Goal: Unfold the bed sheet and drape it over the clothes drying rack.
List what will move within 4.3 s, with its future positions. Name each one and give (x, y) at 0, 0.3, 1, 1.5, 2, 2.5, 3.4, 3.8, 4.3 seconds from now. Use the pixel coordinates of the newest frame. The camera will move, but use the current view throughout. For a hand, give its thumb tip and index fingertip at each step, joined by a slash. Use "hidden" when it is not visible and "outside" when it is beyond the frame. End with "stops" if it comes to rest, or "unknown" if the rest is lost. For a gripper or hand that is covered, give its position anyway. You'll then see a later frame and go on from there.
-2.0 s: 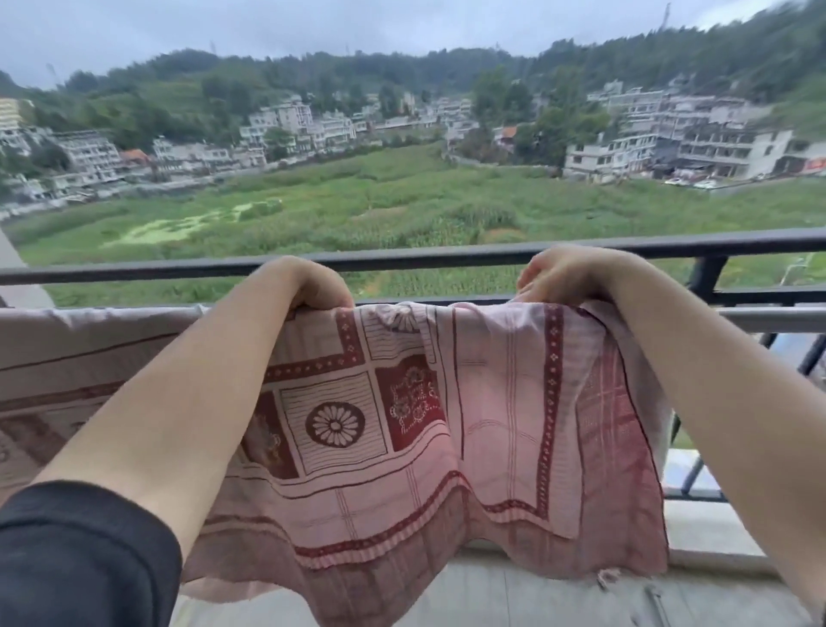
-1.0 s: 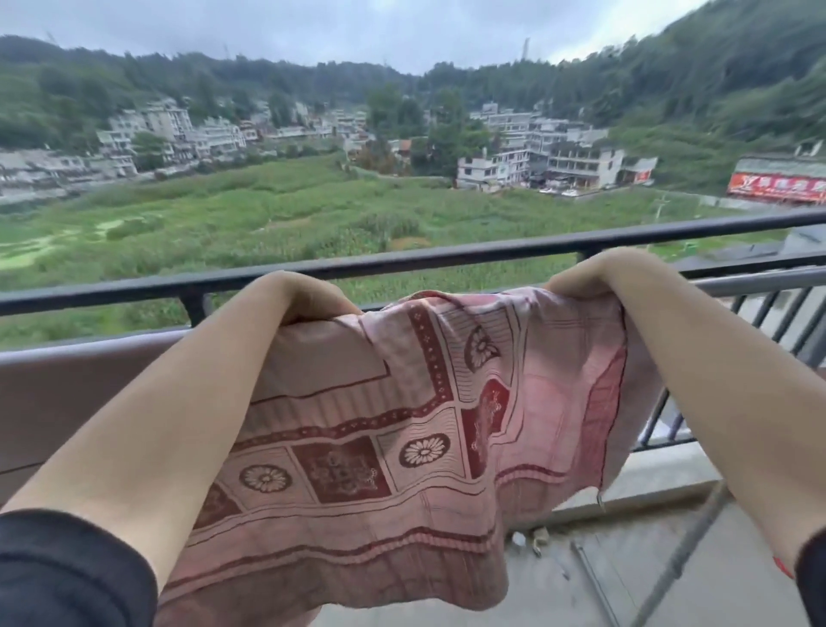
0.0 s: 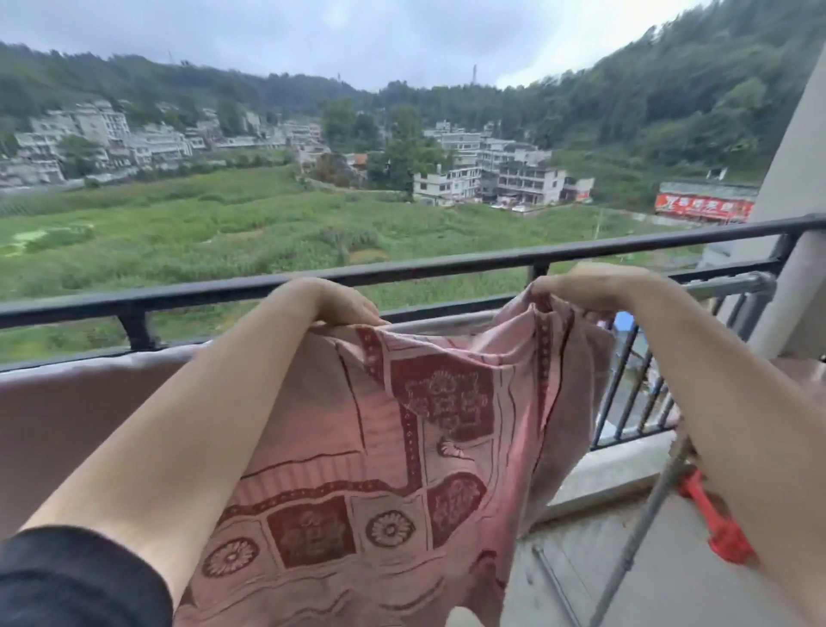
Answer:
pink patterned bed sheet: (374, 465) (375, 479) (259, 511) (245, 559) (174, 595) outside outside outside outside
left hand: (392, 340)/(373, 350) (398, 317)/(373, 370) (327, 255)/(315, 252) (274, 375)/(282, 355) (241, 439)/(244, 403) (145, 473)/(164, 473) (161, 501)/(177, 493) (134, 519)/(182, 467) outside/(114, 607)
right hand: (529, 295)/(550, 324) (539, 317)/(529, 312) (360, 382)/(345, 398) (424, 444)/(435, 419) (386, 510)/(353, 504) (248, 486)/(241, 515) (298, 508)/(296, 506) outside outside

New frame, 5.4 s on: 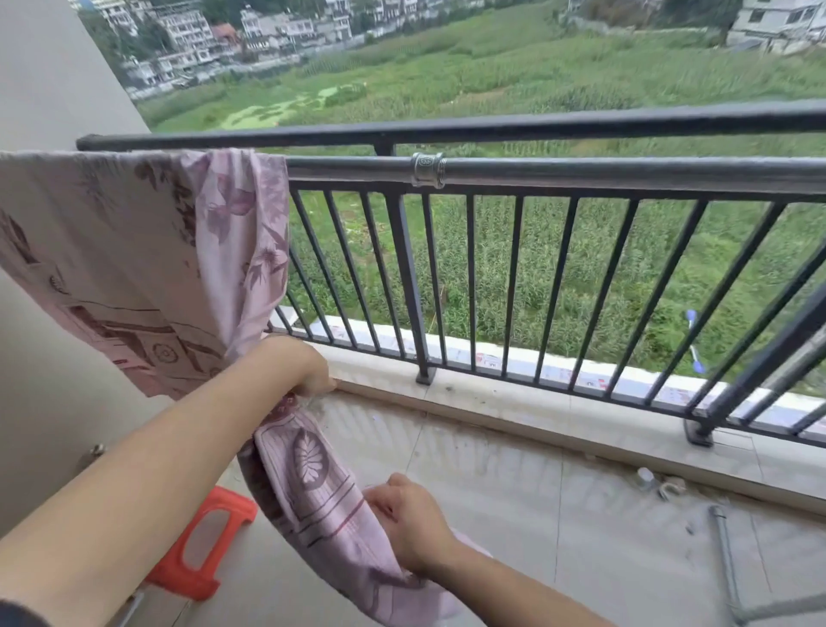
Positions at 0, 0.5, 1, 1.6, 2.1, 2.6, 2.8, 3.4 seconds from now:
pink patterned bed sheet: (200, 297) (219, 334) (179, 304) (183, 341) (184, 356) (189, 443) (217, 442) (254, 478)
left hand: (334, 383)/(312, 374) (314, 433)/(327, 434) (272, 345)/(287, 338) (319, 444)/(296, 439) (280, 444)/(299, 423) (165, 484)/(166, 477) (218, 486)/(236, 475) (208, 428)/(229, 401)
right hand: (364, 510)/(369, 522) (331, 551)/(329, 538) (359, 489)/(384, 499) (381, 343)/(360, 345) (458, 363)/(444, 388) (457, 304)/(454, 267) (470, 334)/(440, 345) (432, 440)/(394, 374)

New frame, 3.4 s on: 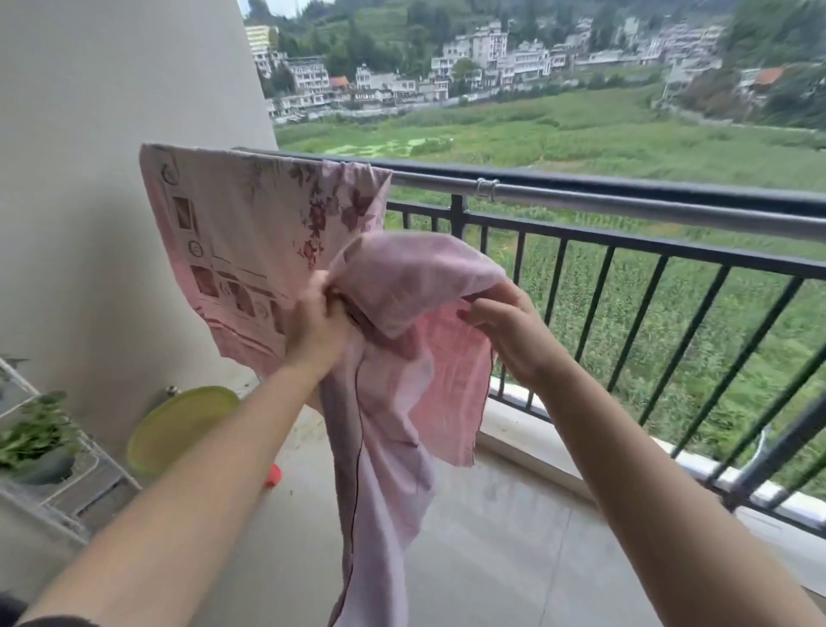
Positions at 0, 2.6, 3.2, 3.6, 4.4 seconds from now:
pink patterned bed sheet: (355, 323) (345, 145) (402, 160) (448, 172) (525, 252)
left hand: (333, 298)/(348, 285) outside/(317, 1) outside/(354, 32) outside/(475, 33) (758, 160)/(727, 149)
right hand: (457, 315)/(443, 282) (499, 128)/(505, 130) (489, 57)/(484, 64) (549, 144)/(558, 161) outside

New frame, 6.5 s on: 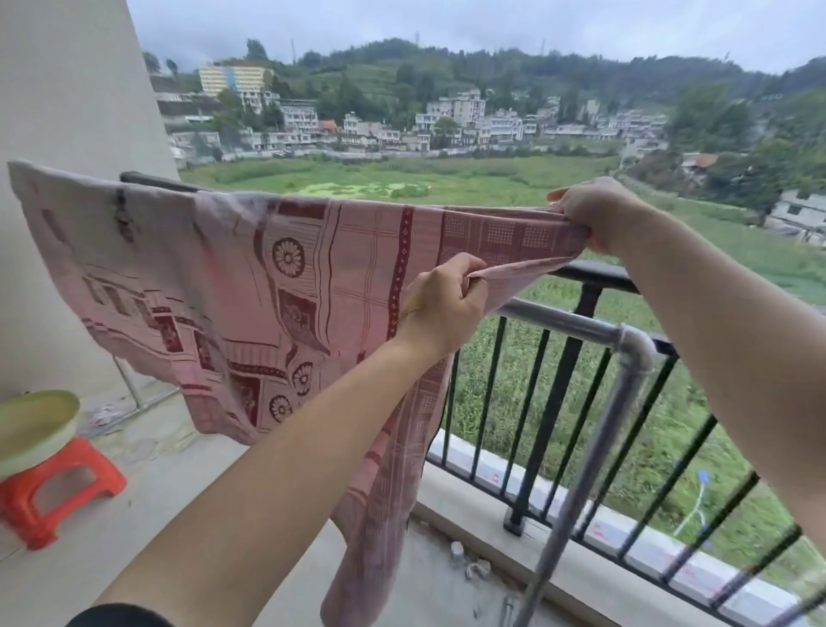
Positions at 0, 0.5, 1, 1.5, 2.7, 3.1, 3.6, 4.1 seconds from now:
pink patterned bed sheet: (297, 304) (387, 367) (456, 355) (429, 355) (404, 360) (430, 364) (417, 357) (386, 339)
left hand: (479, 276)/(488, 272) (593, 328)/(588, 317) (648, 215)/(632, 277) (652, 249)/(619, 290) (541, 329)/(531, 288) (569, 305)/(546, 324) (550, 291)/(530, 318) (535, 293)/(521, 316)
right hand: (546, 219)/(549, 214) (602, 319)/(576, 310) (566, 337)/(540, 322) (562, 293)/(560, 304) (589, 323)/(586, 335) (579, 339)/(562, 345) (625, 340)/(615, 346) (537, 363)/(528, 355)

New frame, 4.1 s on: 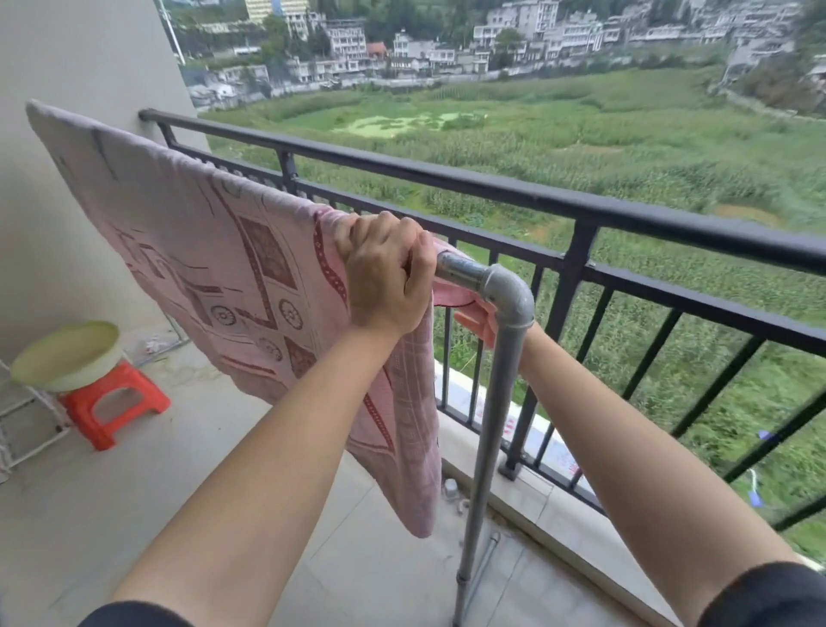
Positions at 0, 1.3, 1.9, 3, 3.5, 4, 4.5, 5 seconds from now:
pink patterned bed sheet: (265, 278) (348, 243) (326, 238) (347, 231) (344, 260) (381, 229) (346, 250) (375, 252)
left hand: (411, 225)/(409, 254) (523, 252)/(485, 300) (357, 260)/(339, 282) (369, 268)/(335, 279) (388, 276)/(394, 305) (411, 257)/(417, 253) (419, 258)/(424, 275) (398, 283)/(430, 317)
right hand: (472, 310)/(466, 301) (459, 274)/(451, 262) (412, 306)/(400, 308) (397, 157)/(391, 147) (406, 252)/(400, 250) (385, 280)/(388, 300) (462, 352)/(449, 360) (445, 282)/(436, 282)

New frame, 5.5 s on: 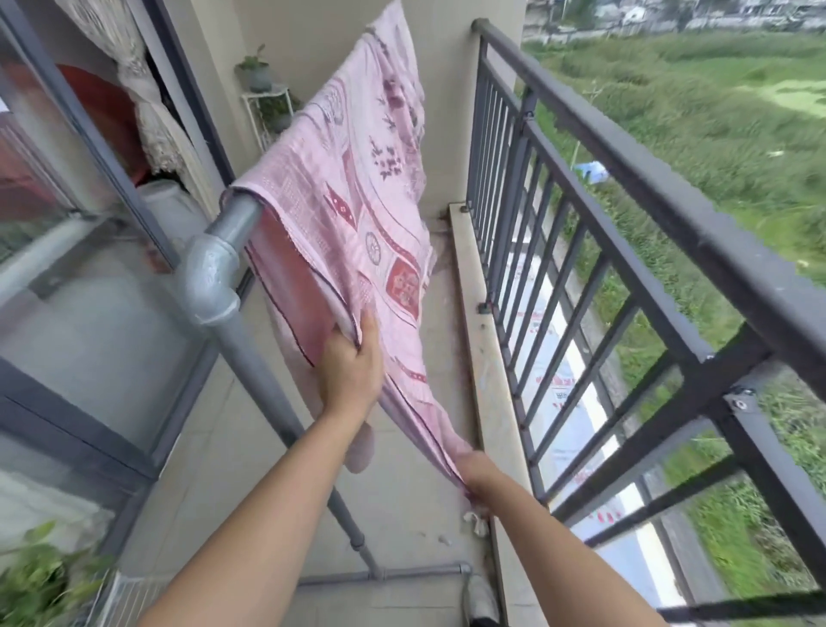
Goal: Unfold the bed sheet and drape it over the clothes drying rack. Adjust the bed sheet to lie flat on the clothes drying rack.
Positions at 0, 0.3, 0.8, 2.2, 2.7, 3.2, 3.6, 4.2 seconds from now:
pink patterned bed sheet: (355, 239) (342, 241) (325, 255) (324, 224) (303, 268) (279, 279) (235, 310) (290, 248)
left hand: (367, 304)/(364, 356) (371, 301)/(371, 338) (250, 150)/(231, 152) (302, 348)/(291, 302) (176, 238)/(107, 211) (51, 231)/(82, 220) outside/(26, 176) (250, 350)/(254, 320)
right hand: (456, 467)/(453, 482) (474, 470)/(465, 470) (384, 332)/(385, 303) (338, 313)/(327, 311) (394, 400)/(394, 393) (394, 386)/(388, 361) (445, 341)/(440, 345) (376, 436)/(384, 430)

